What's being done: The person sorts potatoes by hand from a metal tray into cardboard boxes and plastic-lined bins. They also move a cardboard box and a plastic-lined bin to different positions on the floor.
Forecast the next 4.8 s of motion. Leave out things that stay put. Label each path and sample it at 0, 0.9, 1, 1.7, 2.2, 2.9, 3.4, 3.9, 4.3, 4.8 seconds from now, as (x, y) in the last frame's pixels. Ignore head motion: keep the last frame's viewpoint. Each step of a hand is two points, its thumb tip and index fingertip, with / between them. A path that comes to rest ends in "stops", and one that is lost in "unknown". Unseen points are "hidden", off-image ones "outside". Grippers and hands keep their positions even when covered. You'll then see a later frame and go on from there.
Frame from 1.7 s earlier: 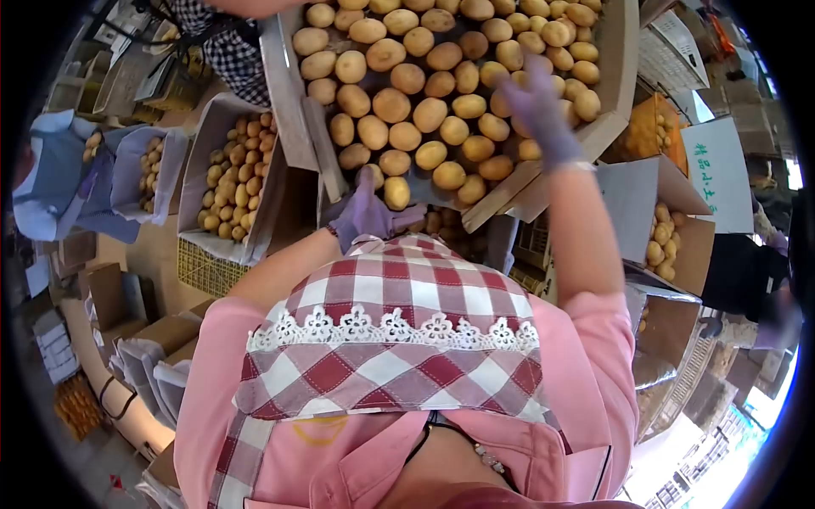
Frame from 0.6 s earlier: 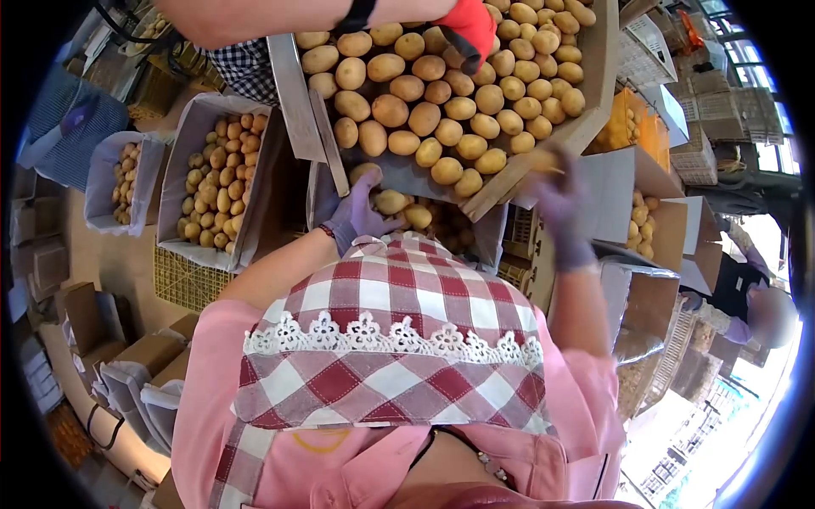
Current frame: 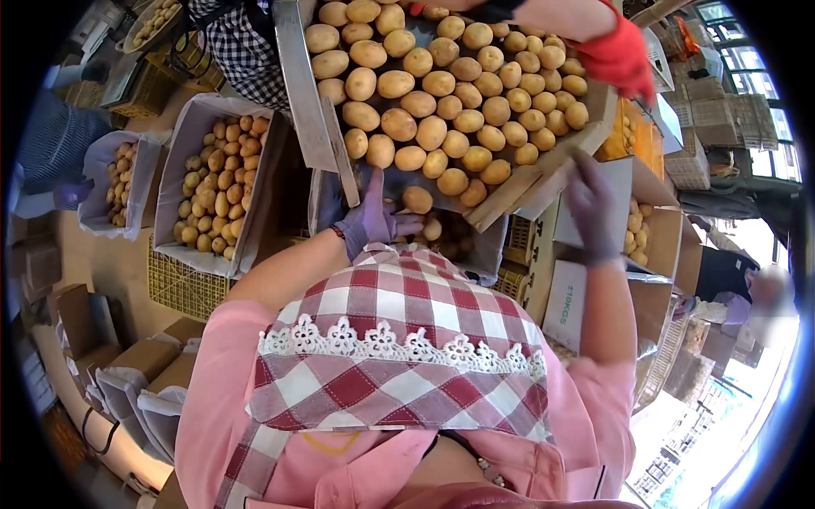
brownish oval potato: hidden hidden hidden hidden hidden hidden hidden hidden (406, 86) (441, 117)
left hand: (376, 166)/(401, 199) (376, 169)/(399, 188) (377, 164)/(404, 191) (368, 174)/(384, 189) (361, 169)/(389, 185) (368, 171)/(399, 186) (366, 168)/(401, 184) (382, 176)/(402, 187) (377, 170)/(390, 184) (383, 157)/(418, 179)
right hand: (573, 173)/(575, 150) (662, 328)/(671, 334) (630, 376)/(634, 382) (400, 171)/(395, 125) (418, 196)/(411, 150) (390, 186)/(381, 147) (416, 221)/(416, 174) (385, 150)/(384, 119) (424, 95)/(425, 87) (439, 128)/(438, 106)

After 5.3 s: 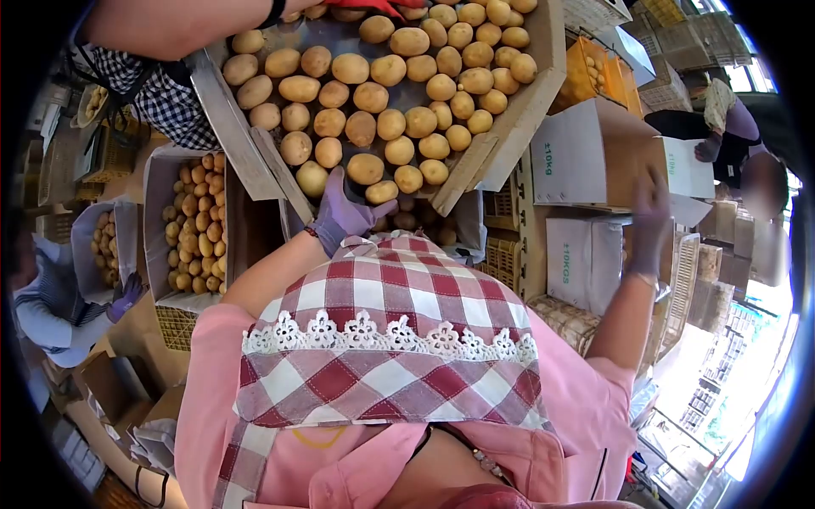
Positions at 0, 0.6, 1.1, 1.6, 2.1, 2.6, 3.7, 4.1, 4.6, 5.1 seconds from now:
small yellow potato: hidden (469, 76) (718, 303) hidden hidden hidden hidden hidden hidden hidden
left hand: (343, 161)/(374, 161) (336, 166)/(375, 174) (341, 164)/(374, 185) (318, 169)/(357, 174) (336, 193)/(354, 195) (324, 184)/(363, 184) (320, 187)/(367, 188) (318, 180)/(368, 180) (356, 210)/(364, 200) (329, 190)/(358, 190)
right hand: (639, 179)/(649, 167) (466, 95)/(476, 77) (695, 284)/(707, 300) (354, 105)/(373, 57) (336, 189)/(317, 163) (370, 211)/(359, 162) (355, 209)/(336, 174) (354, 178)/(360, 122) (390, 198)/(379, 156) (377, 213)/(364, 178)

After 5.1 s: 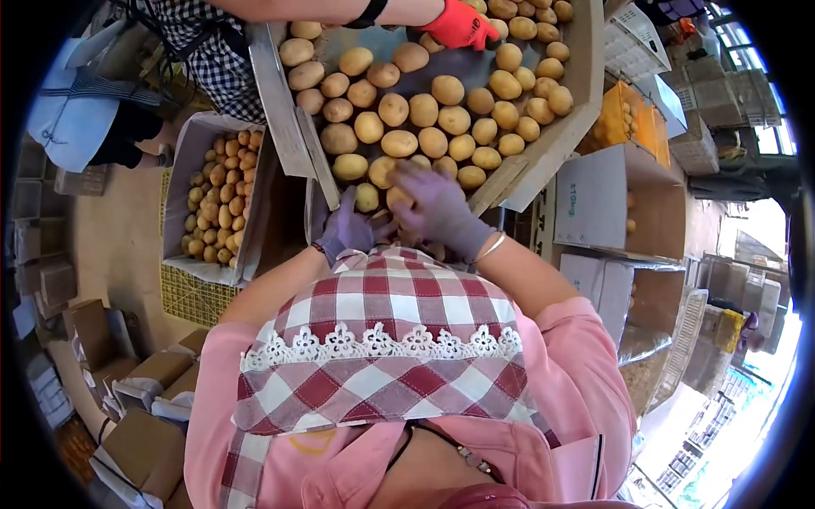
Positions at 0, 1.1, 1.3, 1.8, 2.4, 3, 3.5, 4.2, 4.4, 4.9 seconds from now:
left hand: (353, 183)/(379, 189) (357, 188)/(377, 191) (346, 176)/(382, 187) (342, 177)/(384, 194) (346, 174)/(388, 185) (348, 175)/(383, 190) (360, 157)/(394, 163) (365, 170)/(383, 188) (355, 183)/(366, 197) (421, 174)/(405, 158)
right hand: (393, 210)/(387, 175) (460, 102)/(490, 73) (365, 160)/(375, 115) (433, 140)/(437, 112) (384, 183)/(374, 152) (366, 145)/(362, 115) (416, 70)/(434, 41) (488, 117)/(500, 90) (429, 157)/(439, 117) (443, 260)/(445, 249)

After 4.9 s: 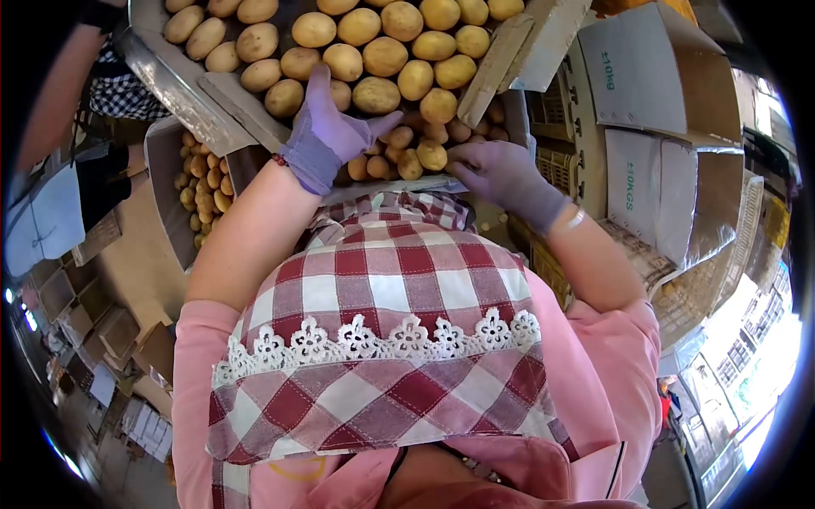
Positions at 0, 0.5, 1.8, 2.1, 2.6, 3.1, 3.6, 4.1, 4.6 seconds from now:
left hand: (378, 77)/(360, 64) (337, 75)/(364, 90) (355, 147)/(362, 139) (353, 145)/(360, 133) (366, 144)/(366, 115) (330, 248)/(319, 238) (367, 246)/(354, 243) (246, 410)/(228, 425) (269, 473)/(271, 478)
right hand: (456, 173)/(455, 157) (397, 137)/(399, 120) outside (321, 96)/(294, 50) (375, 89)/(359, 39) (371, 81)/(356, 47) (432, 20)/outside outside outside

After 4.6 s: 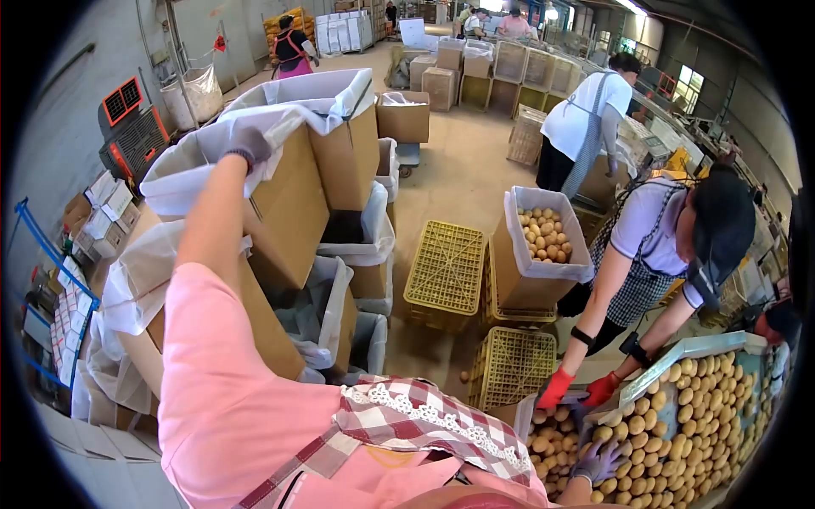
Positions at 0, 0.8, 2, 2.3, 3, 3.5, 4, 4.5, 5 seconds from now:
cardboard box with white plastic liner: (255, 191) (397, 233) (525, 429) (552, 406) (557, 388) (555, 423) (608, 425) stops
yellow oval potato: hidden hidden hidden hidden hidden hidden (687, 417) (678, 490) hidden
left hand: (264, 148)/(255, 144) (406, 295)/(406, 280) (500, 478)/(497, 479) (531, 428)/(531, 431) (551, 324)/(568, 320) (558, 350)/(571, 344) (633, 379)/(609, 406) (627, 391)/(600, 403) (634, 378)/(602, 414)

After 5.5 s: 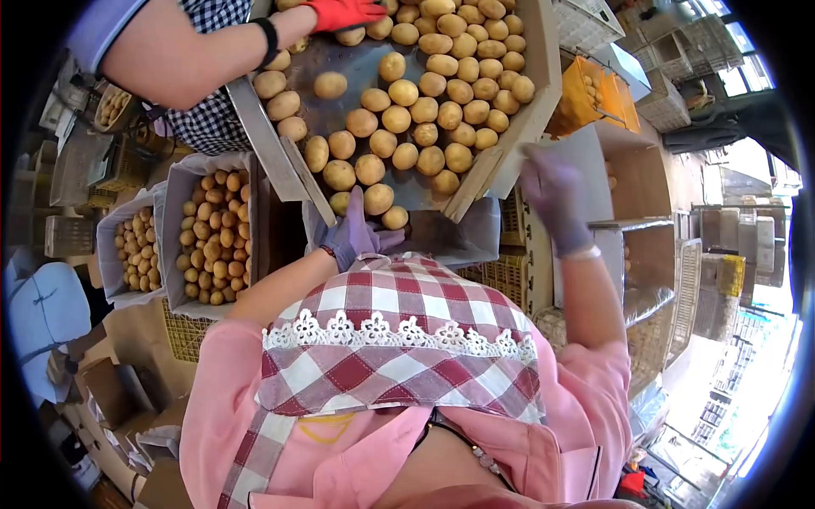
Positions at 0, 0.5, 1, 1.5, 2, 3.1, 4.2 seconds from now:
left hand: (357, 183)/(382, 203) (378, 196)/(388, 202) (340, 191)/(369, 204) (375, 198)/(385, 201) (344, 192)/(373, 205) (346, 202)/(357, 207) (334, 189)/(369, 199)
right hand: (527, 167)/(525, 151) (425, 149)/(442, 120) (526, 160)/(547, 142) (591, 176)/(604, 158) (391, 149)/(389, 123) (361, 113)/(383, 68) (382, 203)/(375, 160)

